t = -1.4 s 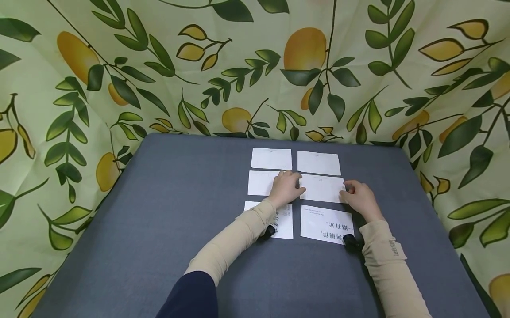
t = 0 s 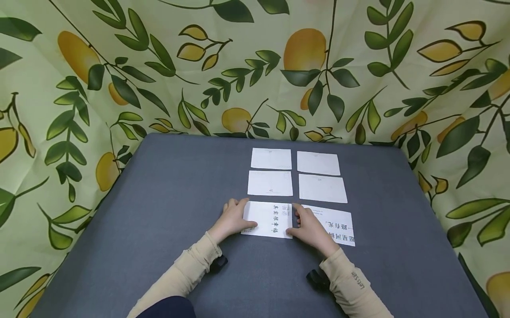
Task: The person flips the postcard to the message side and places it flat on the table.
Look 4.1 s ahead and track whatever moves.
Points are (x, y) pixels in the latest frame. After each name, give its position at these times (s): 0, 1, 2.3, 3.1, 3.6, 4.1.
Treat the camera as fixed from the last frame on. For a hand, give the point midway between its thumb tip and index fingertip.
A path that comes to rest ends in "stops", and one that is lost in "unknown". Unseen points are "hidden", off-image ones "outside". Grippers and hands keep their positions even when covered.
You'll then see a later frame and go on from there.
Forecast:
white postcard with small calligraphy: (268, 220) (267, 210) (271, 202) (273, 199) (271, 206) (270, 213)
left hand: (254, 213) (249, 208) (247, 199) (250, 198) (251, 205) (251, 210)
right hand: (292, 219) (292, 216) (301, 202) (302, 200) (296, 207) (294, 213)

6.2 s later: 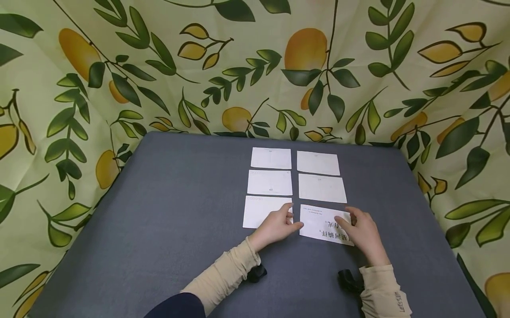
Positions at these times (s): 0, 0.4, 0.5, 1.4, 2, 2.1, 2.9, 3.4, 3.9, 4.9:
white postcard with large calligraphy: (326, 225) (327, 225) (327, 225) (324, 225) (325, 224) (325, 224) (329, 215) (325, 214) (328, 210) (330, 213)
left hand: (301, 215) (309, 221) (309, 222) (313, 220) (313, 215) (311, 214) (306, 210) (303, 203) (305, 200) (313, 212)
right hand: (346, 216) (353, 221) (353, 221) (352, 222) (353, 221) (354, 221) (360, 219) (359, 213) (362, 210) (360, 214)

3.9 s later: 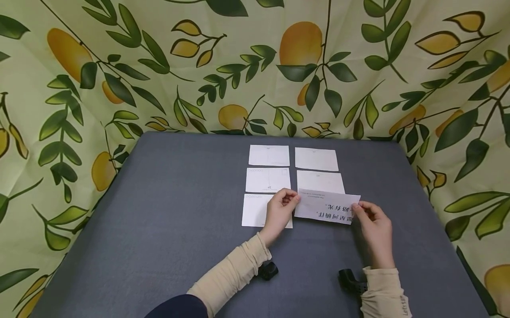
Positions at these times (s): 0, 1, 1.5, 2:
left hand: (303, 198) (311, 209) (310, 215) (308, 222)
right hand: (360, 206) (358, 210) (355, 214) (354, 218)

